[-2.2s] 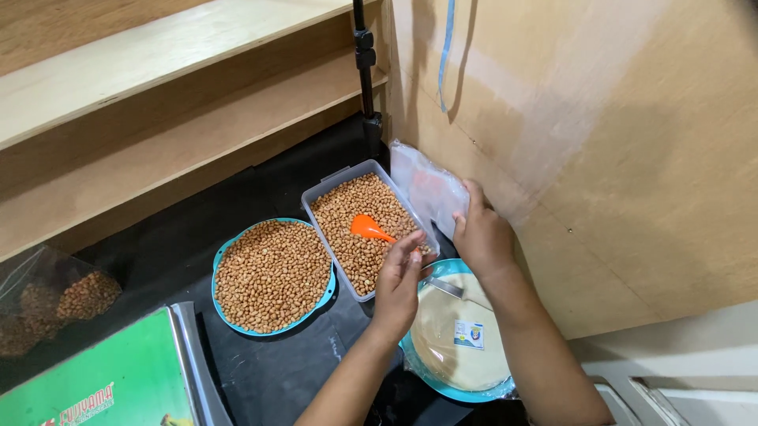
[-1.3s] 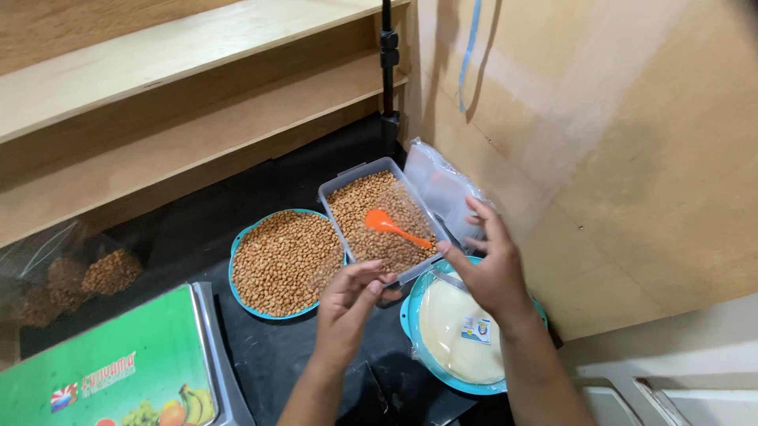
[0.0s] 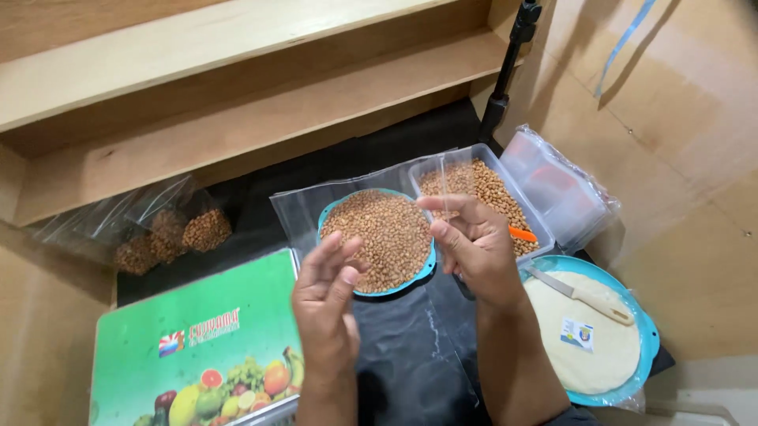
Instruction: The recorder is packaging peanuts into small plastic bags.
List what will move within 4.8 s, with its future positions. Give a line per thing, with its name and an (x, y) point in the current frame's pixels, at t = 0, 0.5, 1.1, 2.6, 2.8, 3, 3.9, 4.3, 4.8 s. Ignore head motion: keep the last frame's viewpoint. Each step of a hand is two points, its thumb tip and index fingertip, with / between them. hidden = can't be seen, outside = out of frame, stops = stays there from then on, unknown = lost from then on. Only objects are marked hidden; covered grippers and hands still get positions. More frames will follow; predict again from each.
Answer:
small clear zip bag: (361, 227) (361, 208) (334, 233) (420, 216) (436, 230) (415, 246) (408, 256) stops
left hand: (352, 271)/(337, 238) (397, 252)/(397, 218) (340, 243)/(364, 217) (383, 266)/(372, 231) (370, 260)/(360, 222) (376, 260)/(371, 223) (389, 262)/(376, 218) stops
right hand: (434, 224)/(426, 203) (399, 224)/(384, 205) (399, 240)/(380, 206) (458, 181)/(453, 179) (459, 179)/(453, 182) (432, 195)/(427, 197) (421, 206)/(415, 205) (417, 207)/(413, 205) (414, 204)/(409, 203)

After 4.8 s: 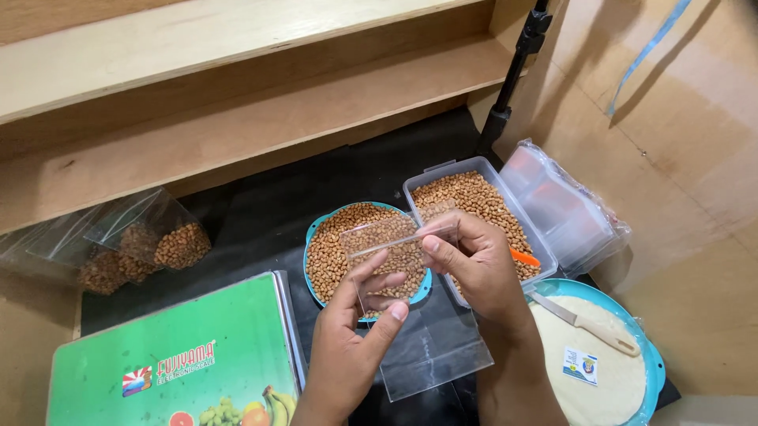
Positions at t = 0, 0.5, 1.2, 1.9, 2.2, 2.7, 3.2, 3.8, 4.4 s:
small clear zip bag: (417, 301) (412, 301) (371, 291) (348, 266) (336, 253) (330, 261) (327, 273) (384, 247) (357, 245)
left hand: (402, 307)/(384, 255) (388, 300)/(378, 256) (391, 299)/(318, 240) (356, 296)/(331, 258) (374, 305)/(358, 270) (377, 301)/(365, 270) (386, 296)/(374, 275) (410, 303)/(386, 280) (382, 289)/(382, 278)
right hand: (428, 241)/(422, 239) (421, 245)/(416, 239) (385, 294)/(378, 271) (376, 347)/(358, 259) (385, 312)/(378, 260) (392, 315)/(379, 265) (391, 286)/(385, 268) (397, 309)/(400, 294) (392, 297)/(393, 289)

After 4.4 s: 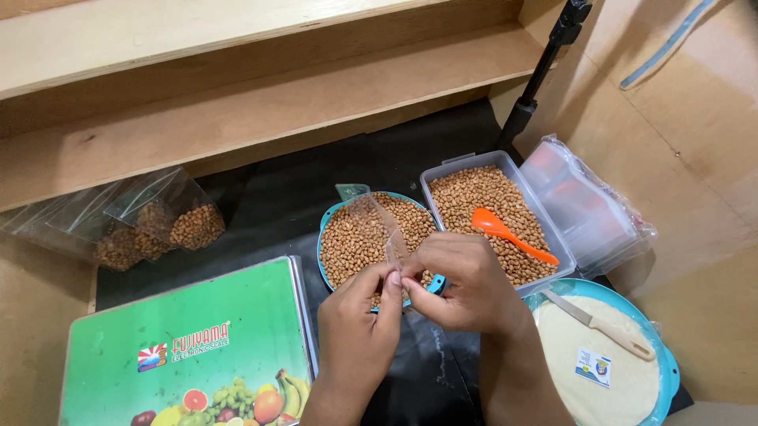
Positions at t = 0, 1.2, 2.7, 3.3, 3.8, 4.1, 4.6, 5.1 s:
small clear zip bag: (373, 231) (352, 264) (355, 276) (356, 278) (360, 280) (355, 275) (352, 263) (395, 270)
left hand: (396, 277)/(396, 266) (391, 273)/(388, 276) (396, 284)/(392, 284) (389, 283)/(392, 278) (397, 290)/(400, 281) (384, 285)/(387, 285) (399, 289)/(389, 298) (431, 316)/(375, 234)
right hand: (406, 285)/(408, 277) (401, 266)/(403, 259) (404, 272)/(409, 267) (398, 271)/(402, 265) (407, 266)/(409, 257) (399, 282)/(400, 286) (403, 275)/(390, 263) (427, 276)/(411, 263)

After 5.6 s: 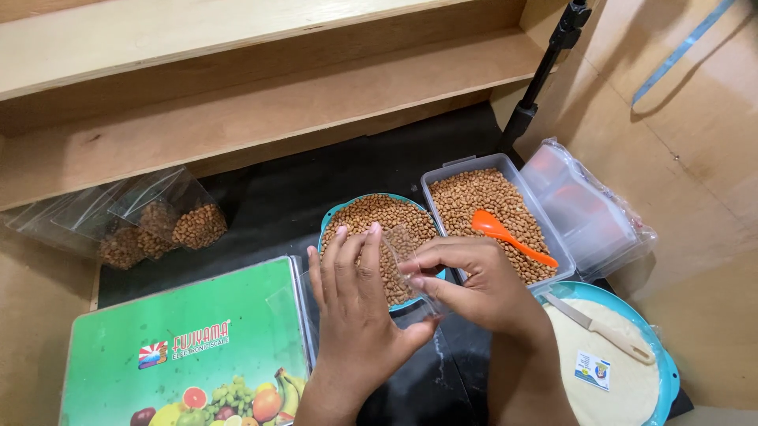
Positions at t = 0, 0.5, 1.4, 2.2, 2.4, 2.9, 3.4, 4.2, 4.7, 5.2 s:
small clear zip bag: (393, 275) (401, 285) (403, 283) (404, 286) (405, 287) (404, 289) (400, 283) (402, 284) (388, 263) (383, 287)
left hand: (437, 319)/(374, 232) (436, 325)/(392, 236) (441, 337)/(393, 235) (430, 332)/(397, 238) (431, 332)/(400, 242) (438, 341)/(395, 241) (430, 335)/(392, 241) (439, 322)/(387, 241) (439, 327)/(352, 253) (390, 404)/(300, 261)
right hand: (420, 286)/(406, 270) (417, 300)/(413, 281) (412, 316)/(398, 260) (418, 324)/(405, 270) (414, 323)/(399, 278) (416, 335)/(396, 255) (414, 328)/(397, 260) (436, 272)/(434, 260) (451, 254)/(447, 214) (465, 230)/(446, 255)

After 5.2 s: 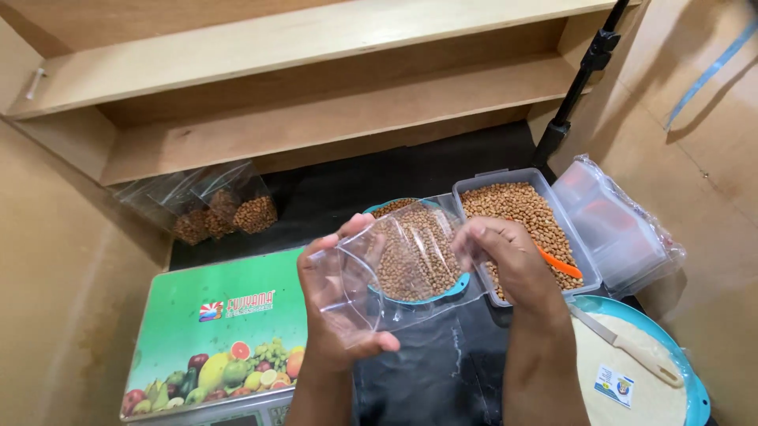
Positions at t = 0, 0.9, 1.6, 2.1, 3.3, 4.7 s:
small clear zip bag: (397, 266) (419, 263) (353, 311) (315, 326) (596, 295) (391, 276)
left hand: (391, 349)/(331, 235) (333, 289)/(357, 246) (262, 313)/(291, 275) (209, 347)/(231, 299) (520, 310)/(531, 265) (319, 308)/(310, 294)
right hand: (474, 228)/(457, 249) (499, 233)/(491, 252) (466, 332)/(453, 343) (416, 332)/(411, 342) (684, 313)/(668, 318) (475, 260)/(468, 262)

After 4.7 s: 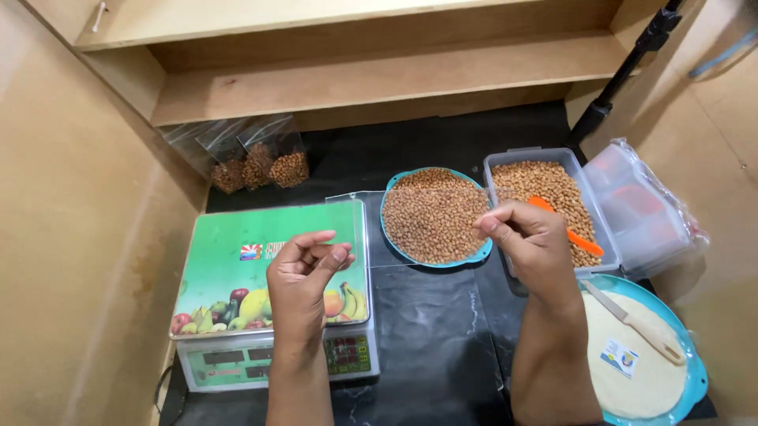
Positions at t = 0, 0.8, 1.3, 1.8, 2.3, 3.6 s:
small clear zip bag: (409, 228) (458, 216) (498, 218) (491, 211) (436, 198) (471, 199)
orange plastic spoon: (566, 230) (566, 230) (566, 230) (549, 221) (568, 220) (560, 181)
left hand: (341, 249)/(334, 237) (401, 241)/(424, 240) (439, 237)/(441, 220) (466, 230)/(463, 214) (416, 213)/(417, 200) (434, 227)/(435, 213)
right hand: (488, 221)/(481, 222) (531, 218)/(532, 214) (596, 242)/(597, 217) (589, 244)/(585, 240) (613, 245)/(614, 242) (593, 203)/(586, 207)

